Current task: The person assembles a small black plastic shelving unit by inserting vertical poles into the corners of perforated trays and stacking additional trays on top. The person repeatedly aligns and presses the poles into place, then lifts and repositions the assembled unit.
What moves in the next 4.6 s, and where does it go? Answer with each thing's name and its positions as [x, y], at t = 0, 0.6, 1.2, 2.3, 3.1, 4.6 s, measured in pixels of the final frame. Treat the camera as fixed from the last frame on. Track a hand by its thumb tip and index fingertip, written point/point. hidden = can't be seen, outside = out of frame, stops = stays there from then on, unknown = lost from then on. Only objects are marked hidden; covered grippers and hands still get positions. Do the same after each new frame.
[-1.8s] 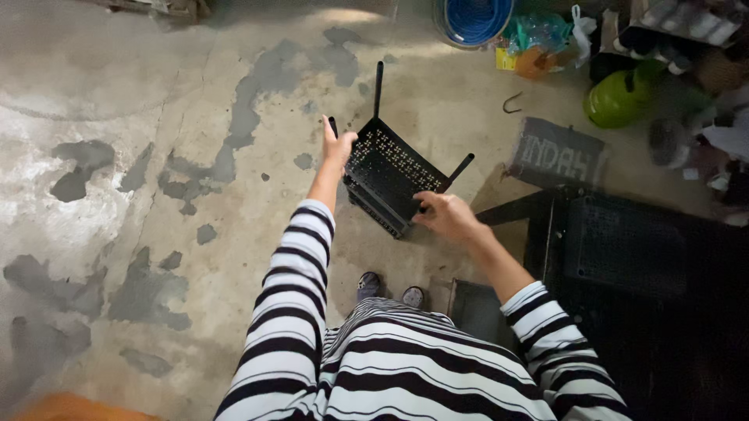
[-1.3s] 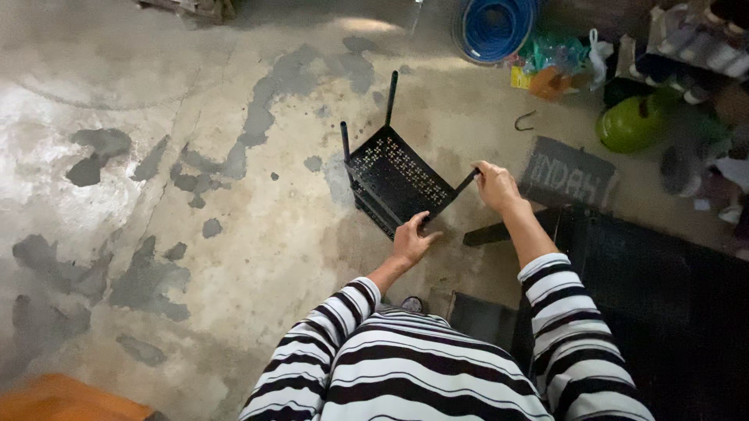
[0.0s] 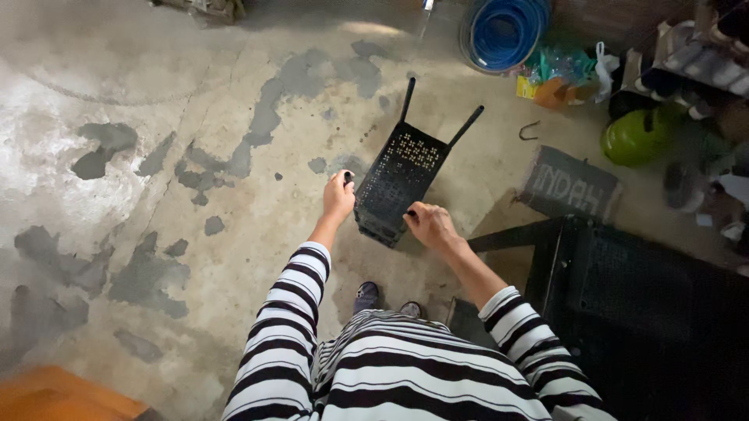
black plastic shelving unit with poles: [398, 181] [391, 185] [391, 181] [409, 193] [408, 192] [418, 214]
left hand: [351, 184]/[351, 176] [366, 219]/[335, 191] [392, 223]/[389, 220] [351, 183]/[351, 181] [353, 185]/[352, 185] [386, 201]/[357, 155]
right hand: [406, 216]/[412, 212] [448, 169]/[439, 158] [468, 130]/[470, 121] [470, 220]/[474, 215] [469, 209]/[472, 207] [472, 233]/[501, 206]

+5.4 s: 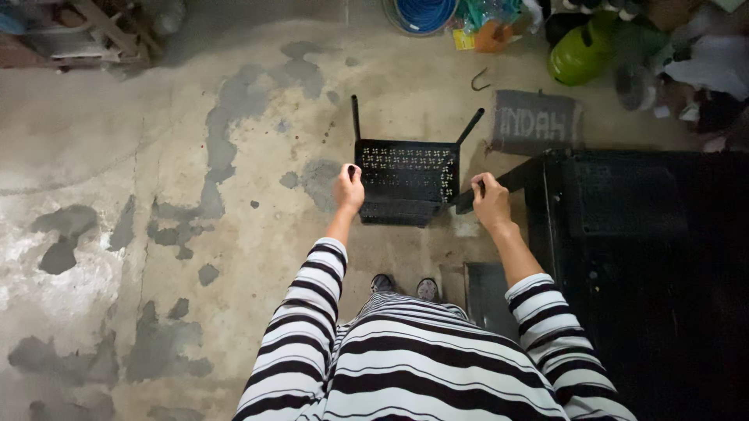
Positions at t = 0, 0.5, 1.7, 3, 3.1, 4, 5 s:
black perforated plastic tray: [623, 196] [623, 196] [623, 196] [621, 175] [627, 173] [641, 206] [652, 231]
left hand: [358, 168]/[356, 170] [372, 172]/[337, 148] [581, 201]/[581, 142] [565, 172]/[554, 158] [559, 171]/[552, 160] [561, 140]/[563, 108] [550, 201]/[555, 151]
right hand: [475, 183]/[476, 181] [471, 183]/[492, 155] [593, 210]/[632, 189] [682, 204]/[703, 217] [723, 201]/[732, 214] [720, 212]/[734, 199] outside

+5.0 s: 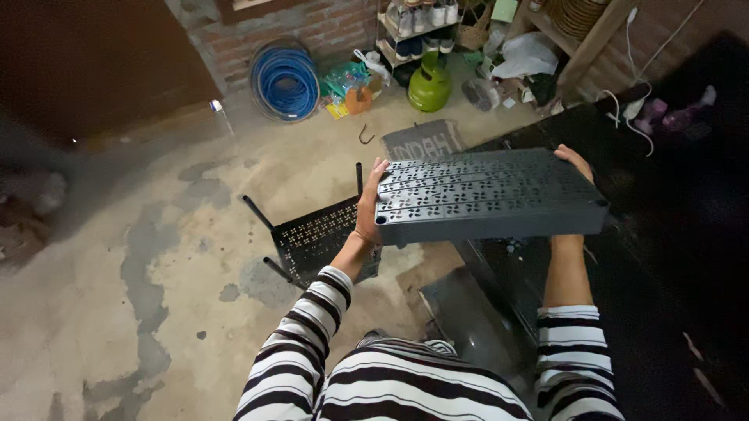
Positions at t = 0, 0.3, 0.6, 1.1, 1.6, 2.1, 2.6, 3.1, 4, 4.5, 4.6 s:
black plastic shelving unit with poles: [318, 242] [318, 242] [318, 242] [318, 242] [318, 242] [318, 242] [318, 242] [318, 242] [333, 273] [327, 282] [328, 278]
black perforated plastic tray: [486, 195] [465, 195] [397, 175] [343, 197] [335, 205] [336, 213] [331, 211] [327, 209] [332, 208] [302, 220] [299, 218]
left hand: [400, 204]/[381, 167] [371, 192]/[360, 164] [318, 197]/[307, 183] [268, 228]/[266, 226] [263, 232]/[257, 233] [270, 232]/[266, 235] [268, 233]/[268, 236] [264, 230]/[268, 238] [256, 244]/[272, 249] [269, 256]/[281, 249] [272, 256]/[280, 248]
right hand: [564, 167]/[558, 156] [524, 178]/[527, 167] [475, 164]/[475, 159] [414, 176]/[413, 179] [399, 186]/[393, 185] [397, 199]/[396, 201] [394, 195]/[395, 197] [385, 189]/[392, 194] [305, 223]/[304, 211] [273, 264]/[247, 254] [273, 265]/[246, 256]

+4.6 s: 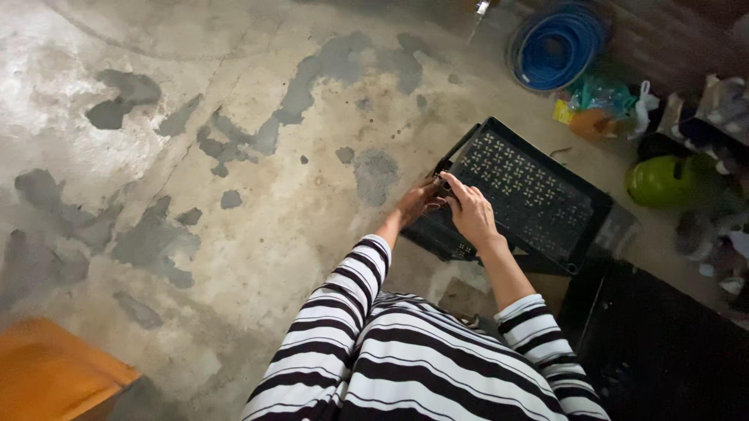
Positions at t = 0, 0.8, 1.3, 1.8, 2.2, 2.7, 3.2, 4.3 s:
right hand: [449, 200]/[442, 174] [450, 202]/[445, 174] [445, 203]/[443, 181] [445, 205]/[442, 179] [442, 206]/[443, 182] [442, 199]/[444, 174] [448, 200]/[442, 183] [447, 182]/[473, 160]

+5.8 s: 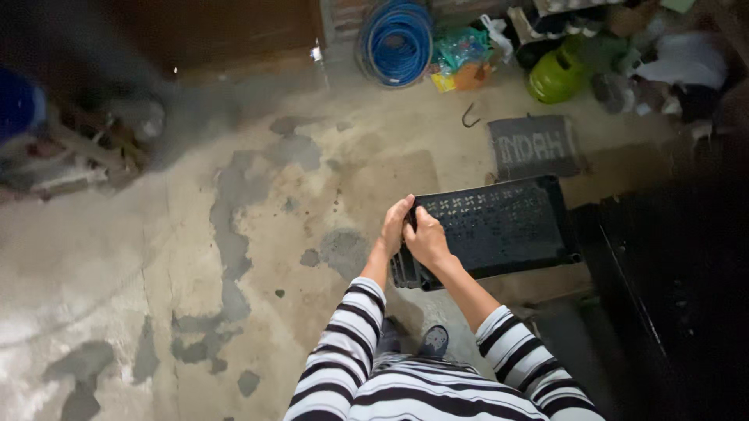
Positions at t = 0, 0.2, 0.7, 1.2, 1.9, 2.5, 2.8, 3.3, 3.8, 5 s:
black plastic shelving unit with poles: [407, 271] [411, 271] [406, 273] [406, 267] [492, 298] [456, 291] [456, 293] [459, 285] [459, 283] [443, 276]
black perforated plastic tray: [491, 228] [492, 229] [485, 231] [486, 235] [472, 237] [444, 222] [451, 220] [451, 218] [449, 215] [439, 213]
left hand: [406, 201]/[413, 208] [407, 198]/[408, 210] [405, 199]/[409, 203] [403, 198]/[409, 201] [521, 241]/[499, 208] [524, 273]/[525, 296] [510, 265]/[523, 269] [515, 255]/[524, 256] [517, 252]/[525, 254] [468, 271]/[469, 273]
right hand: [406, 222]/[416, 219] [405, 222]/[413, 218] [402, 227]/[410, 222] [406, 233]/[414, 230] [542, 231]/[544, 207] [520, 240]/[525, 252] [524, 246]/[530, 254] [522, 245]/[521, 252] [522, 241]/[519, 248] [517, 198]/[509, 203]

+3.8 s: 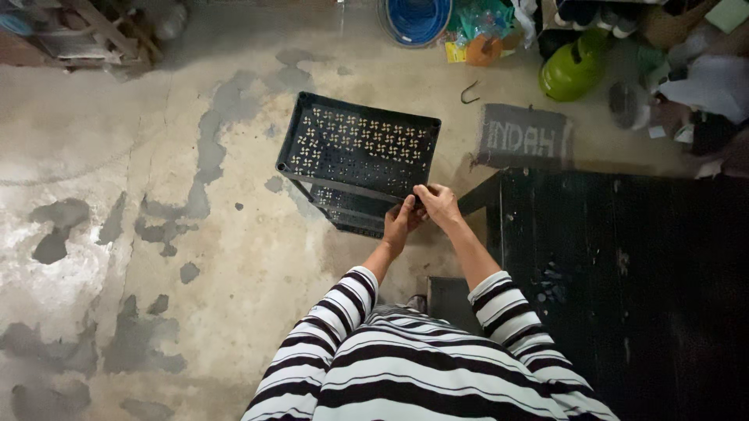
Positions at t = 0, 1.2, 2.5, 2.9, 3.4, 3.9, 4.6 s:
black plastic shelving unit with poles: [353, 210] [349, 205] [327, 205] stops
black perforated plastic tray: [359, 146] [358, 146] [359, 133] stops
left hand: [411, 195]/[422, 201] [370, 205]/[376, 210] [363, 215]/[368, 209] [362, 217]/[366, 209] [365, 216]/[367, 208] [361, 215]/[364, 209] [352, 202]/[361, 201]
right hand: [419, 186]/[420, 195] [432, 150]/[427, 155] [368, 195]/[367, 204] [375, 195]/[375, 203] stops

